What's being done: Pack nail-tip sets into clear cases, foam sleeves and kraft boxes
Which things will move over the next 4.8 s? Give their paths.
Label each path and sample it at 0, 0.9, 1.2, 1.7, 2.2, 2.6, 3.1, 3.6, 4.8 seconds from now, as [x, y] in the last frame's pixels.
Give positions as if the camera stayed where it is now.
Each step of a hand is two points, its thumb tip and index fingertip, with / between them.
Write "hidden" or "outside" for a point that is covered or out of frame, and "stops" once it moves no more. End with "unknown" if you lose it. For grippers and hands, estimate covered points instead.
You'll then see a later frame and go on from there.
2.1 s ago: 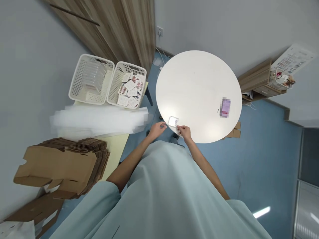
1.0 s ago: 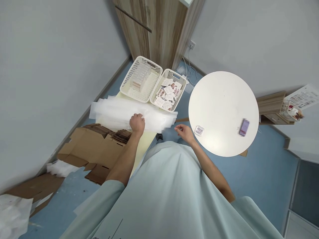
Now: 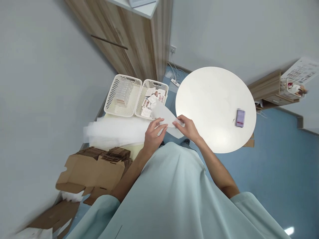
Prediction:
small clear nail-tip case: [192, 131] [192, 131] [192, 131] [192, 131] [192, 131] [192, 131] [192, 131] [192, 131] [207, 129]
white foam sleeve: [167, 119] [225, 120] [226, 120] [220, 122] [218, 120] [217, 118] [220, 115] [213, 115] [211, 120]
left hand: [167, 127]/[169, 125] [223, 122]/[218, 123] [225, 124]/[223, 125] [221, 124]/[218, 123] [218, 124]/[214, 122] [218, 123]/[214, 120] [213, 121]/[211, 115] [202, 114]/[201, 110] [203, 134]/[208, 127]
right hand: [173, 122]/[176, 124] [231, 124]/[229, 127] [232, 126]/[227, 127] [220, 124]/[218, 123] [217, 123]/[213, 122] [217, 123]/[214, 117] [221, 120]/[217, 120] [223, 119]/[224, 119] [221, 124]/[223, 123]

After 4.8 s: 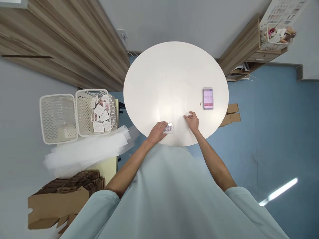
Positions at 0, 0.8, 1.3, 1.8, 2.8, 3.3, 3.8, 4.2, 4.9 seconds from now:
white foam sleeve: [173, 114] [176, 114] [166, 112] [167, 117] [169, 116] [166, 114] [165, 111] [166, 113] [167, 119]
left hand: [165, 133]/[169, 124] [168, 132]/[170, 124] [164, 128]/[163, 129] [163, 129]/[163, 130] [165, 136]/[170, 128] [167, 130]/[168, 124] [163, 121]/[159, 119] [162, 120]/[163, 116] [167, 133]/[166, 124]
right hand: [185, 116]/[189, 113] [176, 130]/[175, 132] [163, 134]/[164, 135] [173, 128]/[176, 128] [173, 128]/[176, 130] [175, 128]/[172, 125] [172, 120]/[173, 118] [171, 119]/[169, 116] [170, 133]/[169, 125]

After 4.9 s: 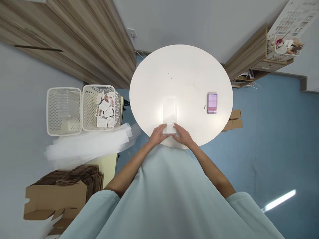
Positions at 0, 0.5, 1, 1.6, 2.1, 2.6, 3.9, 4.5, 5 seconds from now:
white foam sleeve: [170, 120] [170, 115] [171, 116] [169, 126] [169, 121] [170, 120] [170, 121] [149, 125] [149, 126]
left hand: [170, 134]/[169, 125] [167, 121]/[165, 124] [167, 121]/[172, 113] [169, 137]/[168, 126] [165, 124]/[165, 127] [167, 121]/[170, 115] [169, 123]/[163, 121] [143, 126]/[143, 125] [142, 138]/[142, 136]
right hand: [173, 134]/[172, 126] [175, 120]/[175, 121] [174, 121]/[171, 112] [171, 137]/[171, 128] [174, 124]/[173, 125] [172, 124]/[170, 118] [176, 121]/[173, 117] [151, 135]/[151, 125] [159, 139]/[159, 130]

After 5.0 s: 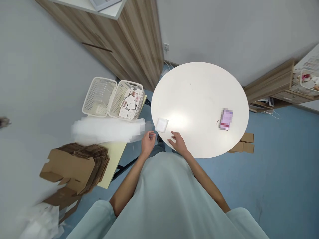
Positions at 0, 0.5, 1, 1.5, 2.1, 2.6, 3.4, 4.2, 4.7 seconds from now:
kraft cardboard mailer box: [69, 170] [69, 170] [69, 170] [66, 171] [63, 174] [48, 182] [138, 152] [194, 129] [192, 129]
left hand: [154, 134]/[154, 132] [124, 156]/[126, 152] [89, 174]/[88, 170] [84, 175]/[91, 170] [83, 176]/[91, 170] [36, 203]/[41, 191] [133, 168]/[146, 167] [187, 145]/[193, 145] [178, 141]/[182, 138]
right hand: [168, 139]/[170, 132] [160, 147]/[160, 142] [112, 162]/[118, 155] [84, 178]/[87, 172] [91, 176]/[94, 175] [91, 179]/[91, 177] [158, 159]/[166, 150] [208, 142]/[209, 137] [200, 134]/[203, 128]

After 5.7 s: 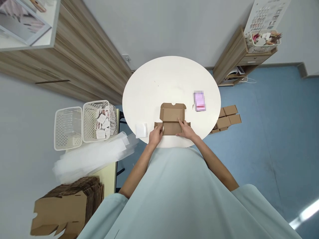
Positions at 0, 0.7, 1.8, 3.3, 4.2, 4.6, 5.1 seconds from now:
left hand: [161, 132]/[163, 126] [161, 132]/[165, 127] [164, 129]/[163, 131] [163, 132]/[164, 130] [164, 133]/[165, 121] [165, 133]/[165, 122] [144, 132]/[137, 131]
right hand: [176, 135]/[178, 118] [177, 134]/[178, 119] [177, 136]/[178, 120] [183, 124]/[185, 128] [183, 128]/[184, 131] [185, 129]/[184, 129] [183, 129]/[186, 132]

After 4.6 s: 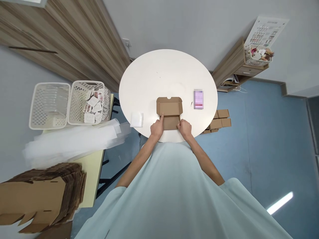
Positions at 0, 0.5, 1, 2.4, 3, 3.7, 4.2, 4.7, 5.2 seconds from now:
white foam sleeve: [137, 119] [137, 119] [143, 119] [170, 122] [170, 122] hidden hidden hidden hidden
kraft cardboard mailer box: [170, 115] [171, 117] [171, 117] [170, 115] [170, 116] [170, 118] [170, 120] stops
left hand: [161, 125]/[162, 115] [140, 121]/[131, 119] [141, 123]/[137, 119] [166, 122]/[167, 121] [159, 110]/[152, 99] [161, 123]/[161, 115] [158, 128]/[161, 121] [160, 131]/[163, 129] [159, 130]/[162, 129]
right hand: [181, 124]/[180, 125] [180, 124]/[182, 127] [183, 124]/[183, 127] [175, 124]/[174, 123] [181, 109]/[186, 100] [182, 124]/[179, 117] [181, 130]/[179, 124] [178, 133]/[179, 129] [182, 131]/[181, 126]

